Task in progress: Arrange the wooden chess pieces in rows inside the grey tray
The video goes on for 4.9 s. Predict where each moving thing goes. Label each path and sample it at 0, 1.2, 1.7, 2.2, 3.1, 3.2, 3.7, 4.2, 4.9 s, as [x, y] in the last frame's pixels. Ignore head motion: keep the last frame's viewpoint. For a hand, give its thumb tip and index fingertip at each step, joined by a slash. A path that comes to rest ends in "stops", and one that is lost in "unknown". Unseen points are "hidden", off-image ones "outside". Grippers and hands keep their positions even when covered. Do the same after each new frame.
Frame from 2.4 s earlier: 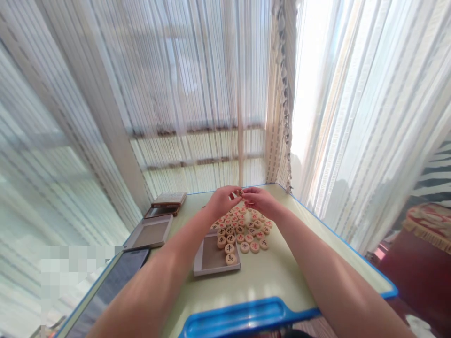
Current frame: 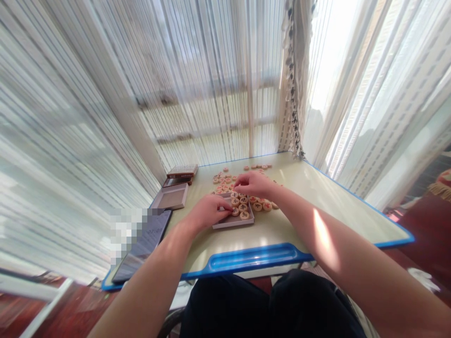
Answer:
round wooden chess piece: hidden hidden hidden hidden hidden hidden hidden [266, 180] [232, 181]
left hand: [231, 212]/[236, 214] [231, 212]/[233, 213] [236, 217]/[230, 217] [241, 217]/[232, 217] [237, 213]/[229, 217] [239, 214]/[230, 217] [229, 212]/[232, 213] [235, 204]/[233, 207] [234, 189]/[235, 179]
right hand: [237, 189]/[235, 191] [245, 210]/[250, 202] [242, 204]/[249, 199] [240, 197]/[249, 195] [255, 180]/[252, 178] [266, 173]/[264, 170] [270, 174]/[268, 173] [266, 180]/[269, 179] [232, 183]/[236, 185]

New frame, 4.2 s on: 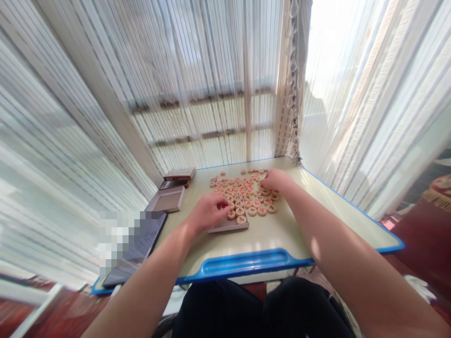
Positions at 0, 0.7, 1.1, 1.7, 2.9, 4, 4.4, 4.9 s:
round wooden chess piece: [262, 184] [228, 185] [229, 184] [227, 184] [226, 192] [228, 211] [230, 215] [231, 214]
left hand: [230, 208]/[229, 211] [230, 192]/[231, 183] [227, 190]/[230, 183] [227, 188]/[229, 180] [223, 193]/[225, 189] [232, 218]/[230, 215] stops
right hand: [263, 184]/[266, 182] [228, 187]/[232, 189] [228, 186]/[235, 190] [230, 181]/[231, 186] [234, 196]/[231, 187] [239, 199]/[235, 201] [236, 209]/[231, 212] [236, 209]/[232, 212]

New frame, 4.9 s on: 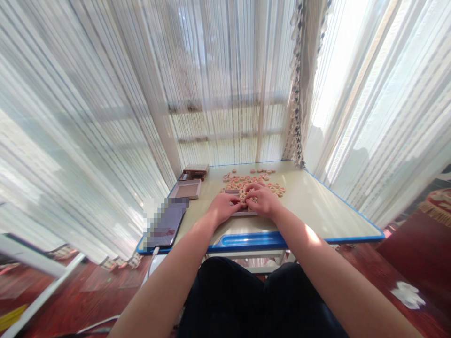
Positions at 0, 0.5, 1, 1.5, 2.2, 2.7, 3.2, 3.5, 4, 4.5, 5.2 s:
round wooden chess piece: hidden hidden hidden hidden hidden hidden [267, 179] [267, 181] [262, 170] stops
left hand: [244, 204]/[244, 204] [244, 205]/[243, 204] [244, 205]/[243, 204] [240, 205]/[242, 206] [244, 183]/[245, 178] [258, 168]/[258, 167] [258, 165]/[258, 168] [257, 174]/[258, 175] [260, 172]/[262, 170] stops
right hand: [248, 200]/[244, 202] [248, 200]/[244, 203] [248, 200]/[244, 202] [248, 199]/[244, 201] [262, 176]/[258, 172] [270, 172]/[269, 173] [267, 177]/[268, 180] [267, 180]/[269, 182] [264, 174]/[264, 172] stops

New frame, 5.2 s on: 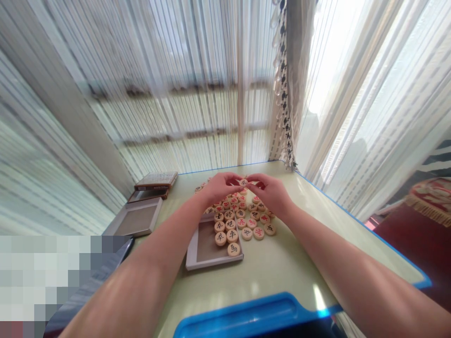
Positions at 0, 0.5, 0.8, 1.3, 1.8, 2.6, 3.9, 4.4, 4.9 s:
round wooden chess piece: [243, 182] [244, 185] [244, 187] [244, 182] [245, 185] [228, 199] [202, 242] [199, 242] [202, 245]
left hand: [245, 189]/[244, 182] [245, 192]/[243, 186] [245, 192]/[244, 187] [246, 189]/[246, 185] [247, 189]/[246, 189] [232, 204]/[234, 200] [203, 251]/[201, 242] [205, 248]/[203, 242] [197, 243]/[201, 245]
right hand: [249, 185]/[247, 181] [251, 188]/[247, 186] [247, 191]/[246, 187] [248, 187]/[246, 182] [248, 187]/[245, 182] [236, 202]/[227, 197] [223, 251]/[216, 236] [227, 243]/[226, 230] [229, 242]/[227, 233]

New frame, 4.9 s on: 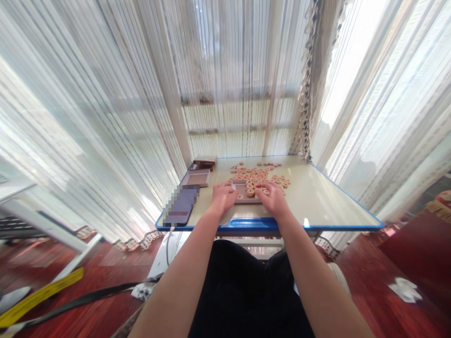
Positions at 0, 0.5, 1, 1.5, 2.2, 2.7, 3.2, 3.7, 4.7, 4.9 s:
round wooden chess piece: [237, 196] [242, 198] [247, 197] [249, 197] stops
left hand: [236, 193]/[238, 196] [239, 195]/[242, 196] [243, 197]/[247, 198] [246, 198]/[250, 199] [247, 199]/[251, 200] [242, 192]/[244, 193] [260, 152]/[258, 152] [260, 158]/[262, 158] [259, 168]/[264, 169] [260, 167]/[263, 169]
right hand: [257, 190]/[256, 187] [262, 190]/[259, 188] [260, 190]/[257, 188] [260, 190]/[257, 189] [262, 190]/[258, 189] [263, 187]/[260, 186] [280, 159]/[277, 158] [278, 166]/[274, 164] [282, 170]/[283, 171] [283, 170]/[282, 168]

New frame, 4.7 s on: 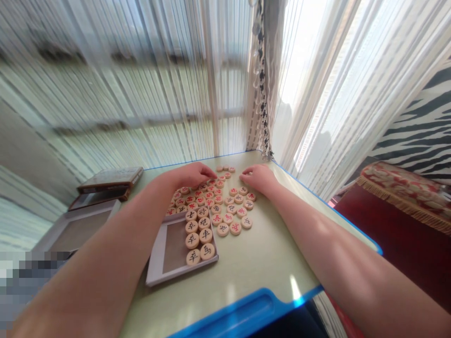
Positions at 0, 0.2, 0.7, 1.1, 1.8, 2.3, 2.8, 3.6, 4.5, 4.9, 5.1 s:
round wooden chess piece: hidden hidden hidden hidden hidden [236, 185] [231, 176] [233, 167] [231, 166] [230, 166] [232, 162]
left hand: [209, 181]/[218, 180] [210, 179]/[216, 180] [216, 178]/[217, 175] [216, 180]/[218, 178] [212, 181]/[215, 174] [209, 183]/[217, 179] [215, 179]/[216, 173] [235, 175]/[238, 165] [233, 172]/[235, 166] [229, 174]/[233, 169] [233, 169]/[234, 162]
right hand: [242, 177]/[244, 177] [242, 177]/[241, 174] [245, 179]/[238, 177] [240, 200]/[238, 197] [239, 186]/[232, 181] [237, 187]/[233, 183] [233, 179]/[232, 176] [235, 170]/[242, 170] [232, 172]/[233, 164] [231, 173]/[231, 167] [233, 168]/[233, 162]

